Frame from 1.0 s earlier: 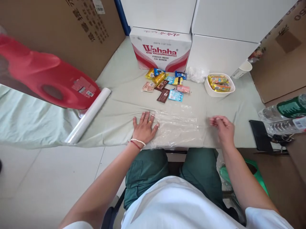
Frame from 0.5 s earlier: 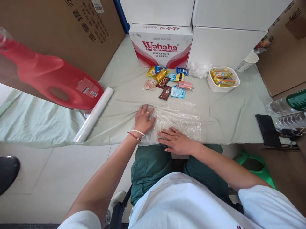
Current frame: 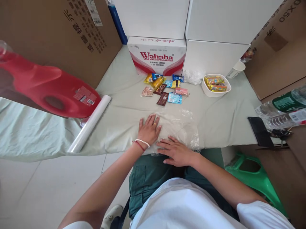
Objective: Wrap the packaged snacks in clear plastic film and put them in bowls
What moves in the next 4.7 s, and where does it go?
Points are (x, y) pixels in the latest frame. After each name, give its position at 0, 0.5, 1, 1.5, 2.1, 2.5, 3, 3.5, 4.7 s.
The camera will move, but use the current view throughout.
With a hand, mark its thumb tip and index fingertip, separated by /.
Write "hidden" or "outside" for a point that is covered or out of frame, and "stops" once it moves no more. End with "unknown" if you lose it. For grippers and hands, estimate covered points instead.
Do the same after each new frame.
clear plastic film sheet: (176, 130) (174, 134) (174, 134) (174, 134) (172, 125) (172, 125) (173, 133) stops
pink snack packet: (182, 92) (179, 92) (174, 110) (172, 128) stops
blue cookie packet: (157, 76) (157, 76) (157, 76) (157, 76) (157, 76) (157, 76) (157, 76) (155, 75) (178, 85)
light blue snack packet: (175, 99) (175, 99) (175, 99) (175, 99) (175, 99) (177, 101) (186, 103) stops
left hand: (161, 127)/(161, 118) (161, 131)/(159, 119) (160, 131)/(159, 119) (158, 129)/(157, 118) (161, 131)/(157, 118) stops
right hand: (163, 164)/(155, 154) (180, 96)/(179, 89) (177, 113)/(173, 109) (178, 130)/(172, 125) (176, 117)/(173, 119) (176, 106)/(174, 100) (189, 147)/(181, 145) (158, 87)/(151, 79) (173, 83)/(173, 84)

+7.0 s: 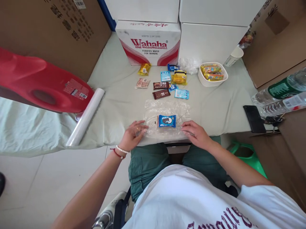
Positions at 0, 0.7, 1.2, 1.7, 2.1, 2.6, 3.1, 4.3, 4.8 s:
clear plastic film sheet: (167, 120) (168, 115) (167, 120) (165, 120) (173, 119) (174, 121) (169, 116) (218, 69) (222, 69)
blue cookie packet: (167, 121) (168, 121) (165, 119) (166, 119) (171, 118) (170, 120) (172, 115) hidden hidden
left hand: (145, 130)/(148, 132) (157, 128)/(164, 120) (161, 128)/(168, 123) (153, 118)/(149, 119) (171, 121)/(172, 122) (169, 132)/(174, 120) (165, 138)/(170, 133) (146, 128)/(149, 125) (146, 129)/(149, 125)
right hand: (185, 132)/(180, 131) (172, 106)/(171, 100) (168, 122)/(161, 120) (171, 125)/(162, 125) (172, 130)/(168, 131) (185, 119)/(185, 118) (153, 120)/(155, 117) (218, 64)/(220, 64) (225, 60)/(224, 62)

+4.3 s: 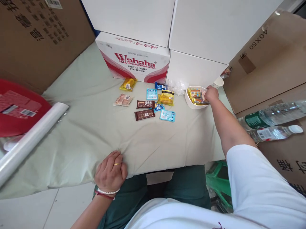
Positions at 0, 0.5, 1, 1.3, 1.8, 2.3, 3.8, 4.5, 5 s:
clear plastic film sheet: hidden hidden hidden (172, 84) (177, 141) (178, 156) (158, 167) (160, 159) (157, 158)
left hand: (121, 160)/(125, 156) (121, 160)/(125, 156) (121, 161)/(125, 156) (122, 162)/(126, 156) (134, 160)/(134, 156) (150, 169)/(145, 168) (149, 162)/(145, 167) (133, 161)/(131, 165) (133, 164)/(129, 164)
right hand: (203, 89)/(205, 90) (209, 87)/(209, 88) unknown

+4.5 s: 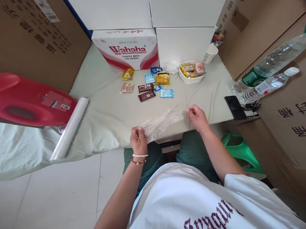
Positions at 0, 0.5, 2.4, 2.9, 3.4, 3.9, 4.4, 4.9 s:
clear plastic film sheet: (163, 123) (161, 124) (157, 121) (160, 121) (157, 123) (154, 120) (159, 121) (161, 120)
left hand: (142, 126)/(142, 131) (142, 129)/(140, 132) (126, 124)/(125, 128) (146, 114)/(145, 116) (131, 112)/(127, 112) (137, 100)/(138, 107) (148, 116)/(146, 109) (148, 122)/(142, 112)
right hand: (183, 111)/(185, 113) (163, 127)/(166, 128) (166, 105)/(165, 107) (171, 108)/(170, 110) (170, 108)/(170, 111) (170, 110)/(170, 112) (169, 110)/(169, 111) (176, 98)/(178, 102)

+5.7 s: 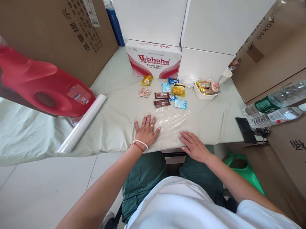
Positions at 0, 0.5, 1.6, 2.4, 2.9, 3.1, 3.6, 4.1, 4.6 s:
light blue snack packet: (181, 104) (181, 104) hidden hidden (175, 102) (175, 102) (175, 101) (193, 106) (164, 125)
light blue snack packet: (166, 88) (166, 88) (164, 86) (170, 97) (169, 98) (169, 98) (174, 98) (193, 105) (163, 123)
small blue snack packet: (173, 98) (173, 98) (173, 98) hidden hidden hidden hidden hidden (165, 128)
right hand: (183, 147)/(177, 136) (199, 121)/(195, 120) (165, 84)/(168, 81) (171, 100)/(170, 97) (172, 101)/(169, 95) (172, 102)/(170, 95) (176, 102)/(177, 95) (194, 108)/(195, 106) (164, 128)/(164, 124)

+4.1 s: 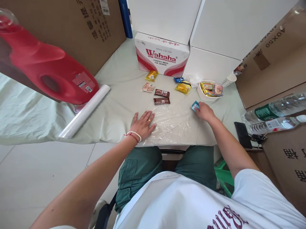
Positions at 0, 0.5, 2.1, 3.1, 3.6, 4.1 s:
clear plastic film sheet: (171, 125) (171, 125) (167, 119) (163, 119) (167, 122) (171, 122)
light blue snack packet: (195, 107) (165, 123) (169, 124) (169, 124) (167, 123) (168, 121)
light blue snack packet: (195, 106) (164, 120) (169, 121) stops
right hand: (196, 109)/(197, 107) (165, 125)/(164, 122) (187, 122)/(188, 122) (171, 125)/(165, 123) (171, 129)/(163, 128) (177, 139)/(172, 136)

